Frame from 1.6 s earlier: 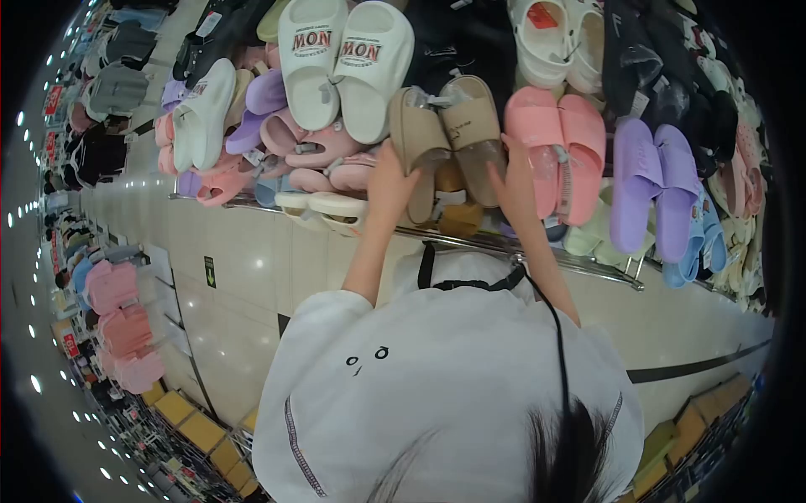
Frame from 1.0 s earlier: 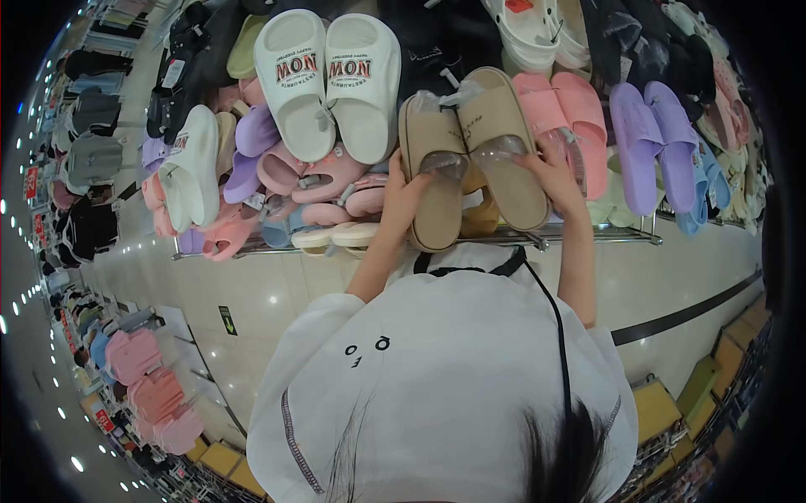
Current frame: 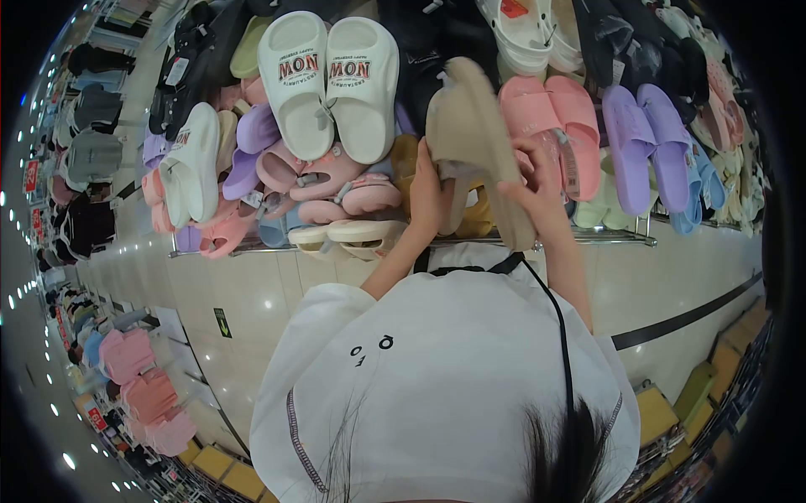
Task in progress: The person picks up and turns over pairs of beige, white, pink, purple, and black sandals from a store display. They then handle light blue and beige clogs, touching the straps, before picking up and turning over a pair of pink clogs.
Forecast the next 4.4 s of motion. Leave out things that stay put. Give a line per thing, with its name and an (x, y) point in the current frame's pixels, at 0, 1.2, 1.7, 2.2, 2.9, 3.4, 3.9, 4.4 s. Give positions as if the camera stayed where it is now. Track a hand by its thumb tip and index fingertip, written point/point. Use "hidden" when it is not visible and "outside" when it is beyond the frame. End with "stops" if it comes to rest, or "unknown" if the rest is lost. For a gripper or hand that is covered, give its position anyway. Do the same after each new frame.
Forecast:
pair of beige slide sandals: (474, 145) (459, 162) (479, 157) (478, 151) (466, 144) (449, 141) (446, 143) (443, 149)
left hand: (448, 179)/(424, 141) (480, 193)/(472, 167) (440, 178)/(425, 118) (422, 154)/(410, 111) (428, 163)/(418, 144) (432, 165)/(395, 130) (428, 154)/(434, 109) (428, 148)/(434, 109)
right hand: (498, 190)/(508, 145) (506, 193)/(513, 208) (517, 188)/(516, 170) (524, 181)/(523, 165) (507, 162)/(504, 147) (480, 160)/(499, 139) (479, 157)/(474, 97) (477, 173)/(475, 108)

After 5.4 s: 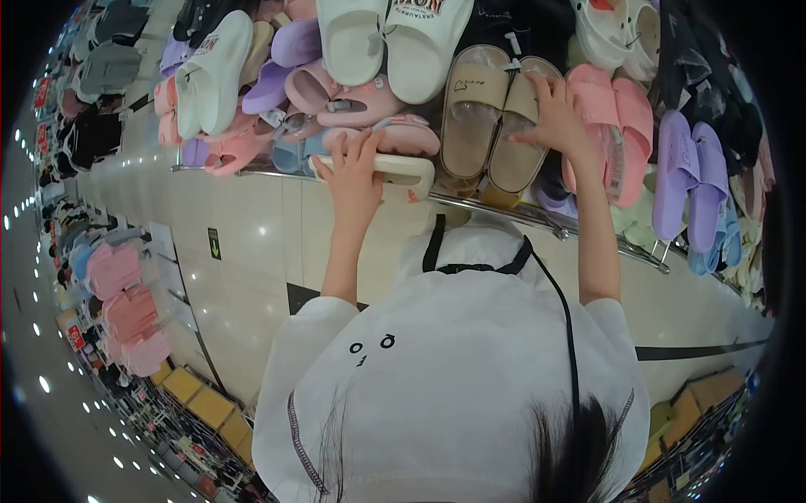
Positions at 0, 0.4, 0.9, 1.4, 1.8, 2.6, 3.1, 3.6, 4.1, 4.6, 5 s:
pair of beige slide sandals: (499, 119) (448, 60) stops
pair of white MON slide sandals: (390, 35) (390, 35) (390, 35) (397, 15) (414, 38) (427, 83) (478, 115) (529, 148) (536, 159) (562, 171) (543, 159)
pair of dusty pink slide sandals: hidden hidden hidden hidden (306, 5) (306, 5) (306, 5) (392, 8) (386, 10) (381, 39) (406, 44)
left hand: (374, 174)/(379, 134) (379, 169)/(382, 125) (358, 184)/(343, 128) (355, 55)/(329, 32) (331, 64)/(327, 56) (327, 143)/(305, 86) (355, 155)/(361, 84) (416, 18)/(398, 10) (400, 3)/(388, 8) (392, 11)/(384, 23) (412, 19)/(398, 29)
right hand: (518, 139)/(528, 77) (517, 136)/(532, 77) (511, 99)/(533, 77) (442, 50)/(469, 40) (475, 75)/(492, 67) (473, 126)/(466, 108) (518, 187)/(507, 148) (542, 211)/(544, 181) (541, 230)/(547, 204) (558, 237)/(564, 214) (548, 231)/(557, 206)

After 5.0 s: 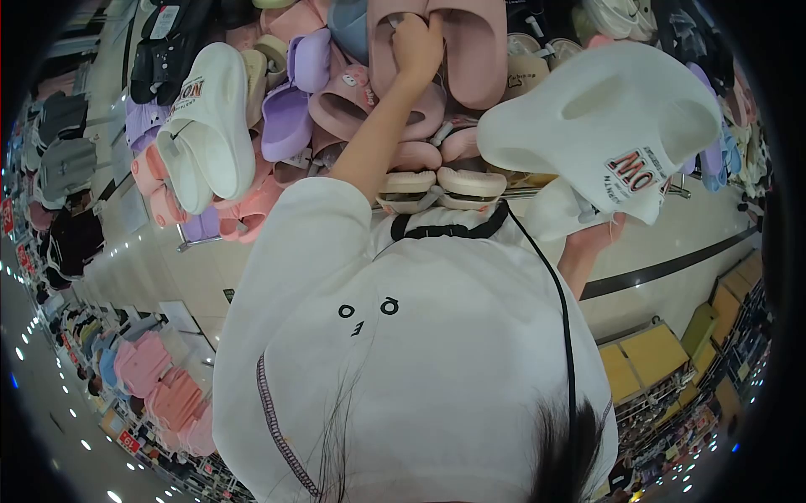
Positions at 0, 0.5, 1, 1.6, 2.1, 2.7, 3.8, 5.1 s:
pair of white MON slide sandals: (598, 138) (571, 124) (532, 95) (424, 39) (439, 34) stops
pair of dusty pink slide sandals: (438, 44) (424, 36) (414, 26) hidden hidden hidden hidden hidden
pair of coral pink slide sandals: (600, 41) (600, 41) (600, 41) (600, 41) (600, 41) (600, 41) (625, 101) (638, 120)
left hand: (437, 16)/(418, 28) (436, 21)/(408, 16) (473, 78)/(467, 64) (376, 50)/(342, 44) (404, 47)/(378, 7) (388, 52)/(368, 14) (608, 91)/(604, 55) (623, 114)/(608, 91)
right hand: (622, 204)/(616, 177) (605, 190)/(601, 163) (587, 145)/(569, 130) (487, 49)/(495, 39) (479, 105)/(503, 67) (498, 127)/(490, 99) (637, 141)/(631, 133) (649, 169)/(649, 155)

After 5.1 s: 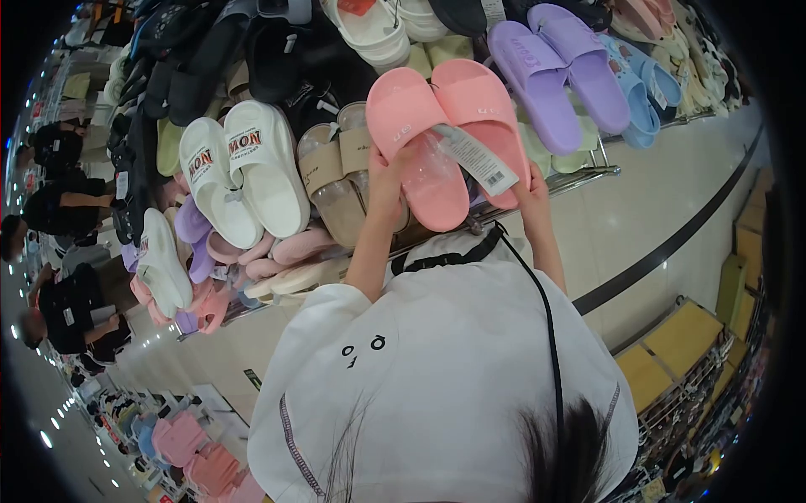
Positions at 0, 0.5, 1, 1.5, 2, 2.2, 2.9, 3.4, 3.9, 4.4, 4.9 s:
pair of coral pink slide sandals: (447, 138) (437, 147) (442, 148) (442, 148) (443, 143) (455, 131) (463, 132) (461, 135) (465, 139) (448, 141) (446, 119)
left hand: (412, 149)/(398, 131) (416, 150)/(402, 137) (409, 144)/(402, 133) (409, 144)/(401, 134) (404, 153)/(399, 136) (408, 160)/(414, 138) (400, 161)/(423, 148) (389, 159)/(419, 142) (388, 163)/(412, 146) (402, 167)/(411, 146) (425, 143)/(400, 121)
right hand: (506, 179)/(511, 159) (488, 178)/(496, 151) (494, 198)/(506, 158) (497, 189)/(509, 153) (492, 190)/(490, 161) (474, 212)/(471, 178) (487, 256)/(488, 262) (511, 194)/(520, 178) (451, 219)/(479, 180) (474, 215)/(486, 181) (516, 193)/(516, 184)

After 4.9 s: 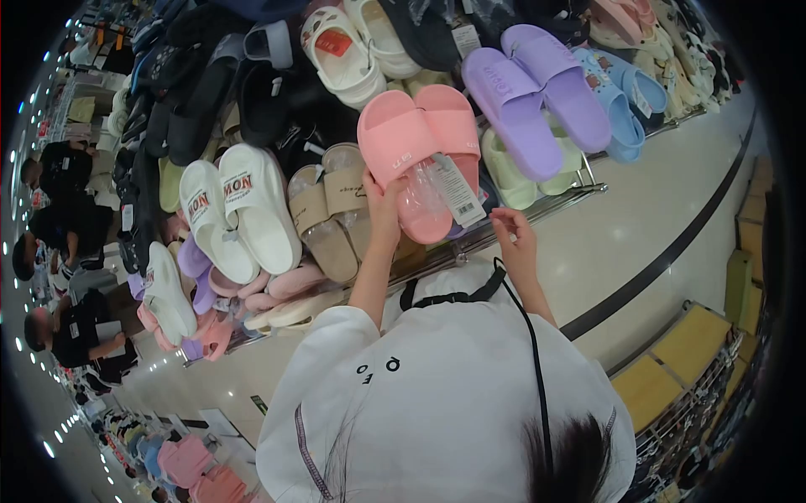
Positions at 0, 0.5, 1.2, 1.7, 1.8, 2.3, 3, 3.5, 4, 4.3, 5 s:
pair of coral pink slide sandals: (422, 156) (440, 154) (437, 149) (465, 137) stops
pair of purple slide sandals: (534, 98) (534, 98) (534, 98) (534, 98) (533, 97) (525, 101) (553, 104) (563, 114) (561, 119) (561, 120) (563, 113)
left hand: (403, 181)/(380, 160) (431, 164)/(412, 128) (436, 161)/(423, 133) (489, 121)/(450, 100) (503, 116)/(465, 97) (495, 109)/(473, 101) (526, 118)/(497, 97) (498, 134)/(533, 120) (493, 154)/(515, 137) (494, 156)/(518, 139) (566, 167)/(520, 97)
right hand: (495, 223)/(495, 214) (501, 239)/(500, 233) (521, 227)/(519, 221) (616, 129)/(613, 121) (611, 110)/(609, 100) (568, 80)/(572, 64) (614, 110)/(592, 107) (626, 124)/(595, 119) (633, 119)/(596, 110) (629, 117)/(591, 110) (621, 134)/(596, 115)

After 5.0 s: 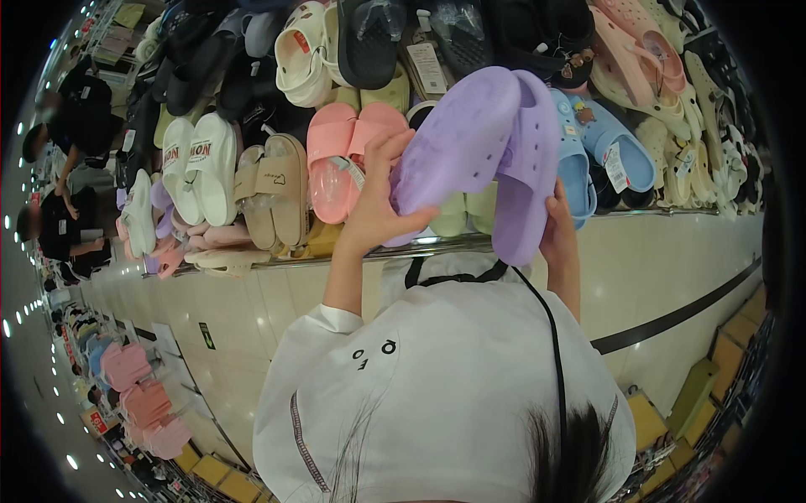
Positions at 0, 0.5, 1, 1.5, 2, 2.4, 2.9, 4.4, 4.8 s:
pair of purple slide sandals: (485, 157) (502, 156) (443, 135) (431, 148) (457, 156) (457, 146) (461, 145) (451, 141) (451, 141)
left hand: (433, 216)/(405, 133) (460, 235)/(431, 157) (430, 211)/(397, 154) (373, 197)/(402, 165) (394, 172)/(419, 162) (399, 155)/(395, 145) (439, 162)/(417, 127) (381, 18)/outside (382, 22)/outside
right hand: (547, 199)/(538, 169) (539, 201)/(547, 169) (514, 233)/(529, 177) (475, 237)/(474, 191) (516, 211)/(530, 174) (502, 204)/(522, 166) (511, 193)/(528, 164) (488, 143)/(499, 103) (485, 142)/(497, 103)

